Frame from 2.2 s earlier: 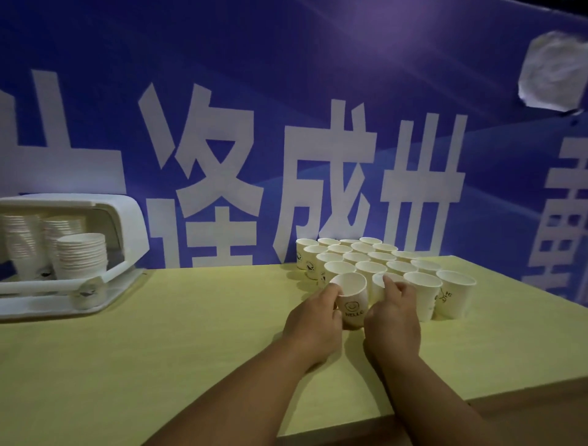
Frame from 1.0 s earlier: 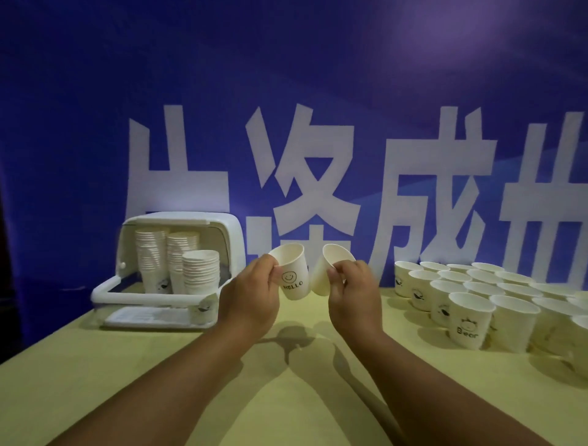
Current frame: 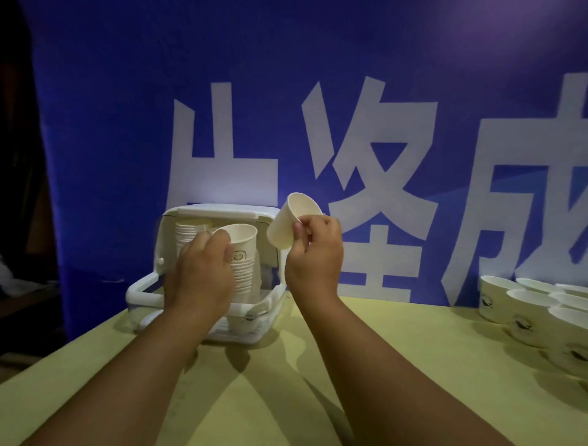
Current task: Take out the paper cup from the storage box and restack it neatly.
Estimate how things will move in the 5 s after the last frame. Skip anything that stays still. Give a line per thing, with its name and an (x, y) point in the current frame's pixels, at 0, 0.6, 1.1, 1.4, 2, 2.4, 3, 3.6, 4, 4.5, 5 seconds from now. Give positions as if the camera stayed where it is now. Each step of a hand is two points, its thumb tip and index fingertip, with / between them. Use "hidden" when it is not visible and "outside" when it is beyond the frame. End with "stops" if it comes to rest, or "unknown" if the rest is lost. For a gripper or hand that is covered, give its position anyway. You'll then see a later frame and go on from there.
paper cup with HELLO smiley: (237, 246) (249, 266) hidden hidden hidden hidden hidden hidden hidden hidden hidden
white paper cup: (293, 221) (257, 222) (247, 257) stops
paper cup with Beer print: outside outside outside outside outside outside outside (586, 348) (460, 317) (340, 277) (252, 212)
paper cup with black doodle: outside outside outside outside outside outside outside outside (510, 308) (385, 273) (311, 225)
left hand: (225, 243)/(226, 249) (264, 269)/(238, 245) (252, 268)/(232, 231) (249, 266)/(227, 228) (400, 328)/(391, 336) outside outside outside (463, 310)/(456, 311) (334, 274)/(327, 288) (242, 228)/(245, 233)
right hand: (296, 224)/(299, 219) (266, 229)/(266, 221) (265, 280)/(247, 253) (262, 267)/(259, 233) (482, 310)/(475, 301) outside outside outside (536, 310)/(529, 308) (390, 276)/(394, 271) (325, 218)/(325, 215)

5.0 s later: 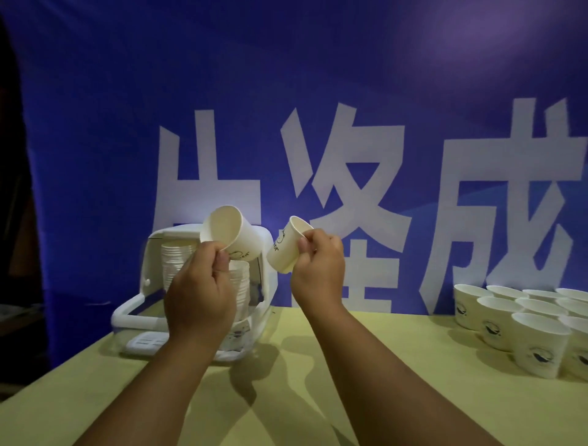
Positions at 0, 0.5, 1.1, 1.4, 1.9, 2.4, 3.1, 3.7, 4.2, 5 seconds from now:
paper cup with Beer print: (231, 235) (209, 235) (228, 273) (236, 288) hidden hidden hidden hidden hidden hidden
paper cup with black doodle: (288, 245) (282, 245) (272, 234) (244, 248) (234, 271) (232, 270) (239, 265) (240, 257) (240, 257) hidden
stack of nested paper cups: (237, 296) (237, 296) (237, 296) (237, 296) (237, 296) (234, 297) (240, 289) (244, 281) stops
left hand: (221, 251)/(225, 255) (198, 251)/(199, 253) (236, 277)/(222, 271) (249, 290)/(213, 243) (240, 291)/(226, 248) (217, 268)/(219, 261) (223, 287)/(230, 284) (238, 303)/(243, 309) (311, 339)/(314, 349) (541, 388)/(508, 322)
right hand: (301, 238)/(300, 235) (290, 242)/(294, 235) (281, 236)/(282, 230) (255, 254)/(252, 248) (252, 292)/(238, 255) (247, 297)/(234, 262) (256, 313)/(246, 281) (266, 312)/(259, 293) (378, 349)/(377, 345) outside

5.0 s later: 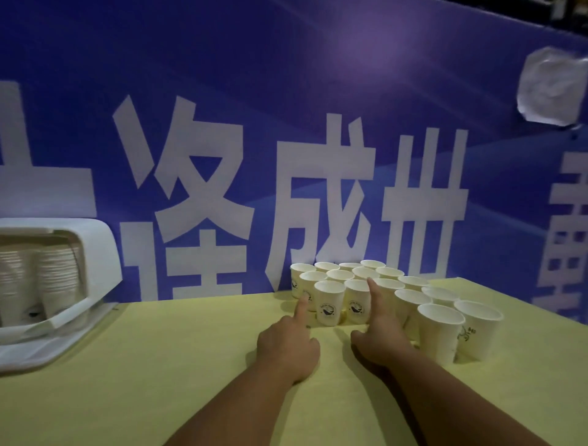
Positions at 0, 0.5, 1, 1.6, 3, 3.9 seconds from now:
paper cup with round bird logo: (329, 302) (321, 301) (275, 297) (143, 279) (35, 339) hidden
paper cup with round bird logo: (358, 300) (362, 299) (309, 293) (187, 279) (39, 291) hidden
left hand: (315, 333)/(301, 288) (316, 321)/(318, 305) (268, 292)/(263, 293) (117, 279)/(117, 291) (1, 295)/outside (57, 308)/(46, 317)
right hand: (349, 336)/(368, 276) (363, 316)/(360, 308) (310, 292)/(314, 298) (194, 279)/(194, 275) (40, 287)/(44, 283) (81, 309)/(84, 309)

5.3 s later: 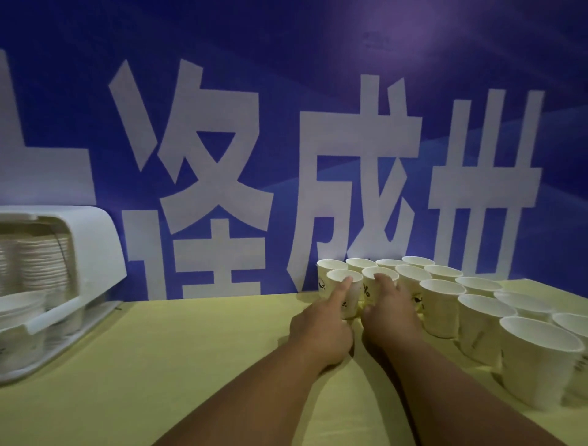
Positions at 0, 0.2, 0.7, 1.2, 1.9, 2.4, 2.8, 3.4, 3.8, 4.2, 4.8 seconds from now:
paper cup with round bird logo: (345, 292) (336, 289) (276, 297) (132, 293) outside (15, 307) hidden hidden hidden hidden hidden
paper cup with percent sign: (378, 284) (367, 284) (312, 282) (186, 269) (72, 234) (37, 248) (15, 275) (20, 304) (4, 304) stops
left hand: (343, 323)/(351, 272) (337, 305)/(337, 295) (271, 290)/(269, 304) (114, 291)/(104, 314) outside outside outside outside (44, 307)/(40, 301) (152, 357)/(158, 361) (392, 381)/(398, 380)
right hand: (367, 309)/(374, 274) (369, 296)/(365, 292) (312, 279)/(316, 282) (177, 270)/(187, 267) (71, 231)/(72, 234) (36, 252)/(33, 251) (10, 278)/(15, 271) (16, 324)/(28, 283) (81, 294)/(72, 293) (234, 329)/(223, 323) (475, 339)/(473, 331)

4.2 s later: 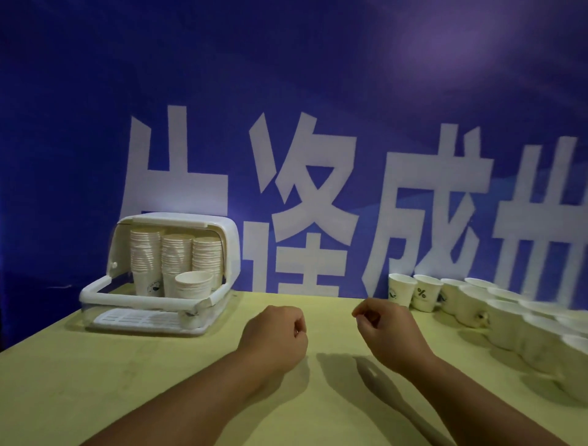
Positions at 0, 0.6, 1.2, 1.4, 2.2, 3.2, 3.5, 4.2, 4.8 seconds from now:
white paper cup with small print: (575, 367) (575, 367) (575, 367) (563, 361) (428, 320) (258, 284) (204, 247) (199, 283) hidden
paper cup with Hi doodle: outside outside outside outside (504, 308) (294, 275) (262, 253) (220, 233) (199, 261)
left hand: (302, 328)/(305, 332) (476, 366)/(480, 366) (579, 383)/outside (587, 372)/(584, 359) (441, 316)/(433, 319) (253, 281)/(247, 281) (197, 249)/(190, 255) (198, 282)/(188, 268) (179, 260)/(177, 248)
right hand: (356, 317)/(349, 312) (544, 344)/(542, 337) outside outside (504, 312)/(501, 312) (293, 275)/(299, 271) (265, 251)/(269, 248) (221, 245)/(222, 239) (207, 275)/(212, 251)

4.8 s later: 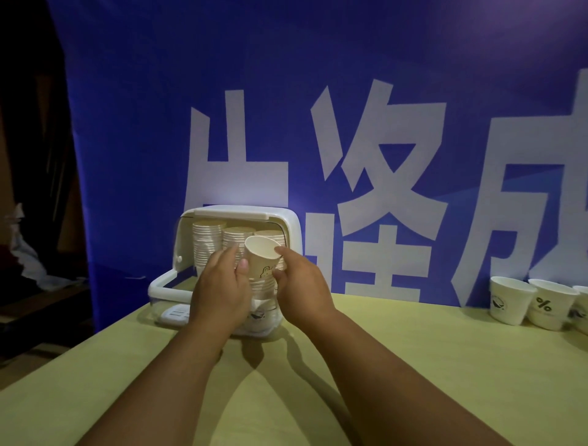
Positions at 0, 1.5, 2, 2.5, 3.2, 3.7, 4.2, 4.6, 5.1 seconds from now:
paper cup with Hi doodle: (261, 257) (255, 275) (255, 275) (255, 275) (255, 275) (255, 275) hidden hidden hidden
paper cup with round bird logo: (510, 300) (510, 300) (510, 300) (505, 296) (442, 300) (348, 262) (252, 237) (247, 249) (255, 284)
paper cup with percent sign: (550, 303) (550, 303) (550, 303) (547, 296) (481, 270) (386, 250) (302, 231) (290, 233) (267, 239)
left hand: (240, 256)/(238, 242) (363, 314)/(367, 319) (488, 330)/(490, 316) (511, 309)/(504, 288) (444, 290)/(430, 289) (347, 252)/(335, 262) (245, 241)/(240, 246) (240, 252)/(236, 261) (269, 290)/(250, 272)
right hand: (271, 273)/(275, 246) (418, 294)/(418, 297) (535, 322)/(552, 280) (519, 314)/(543, 283) (486, 267)/(490, 259) (392, 242)/(393, 238) (309, 228)/(307, 227) (297, 232)/(294, 229) (276, 243)/(273, 238)

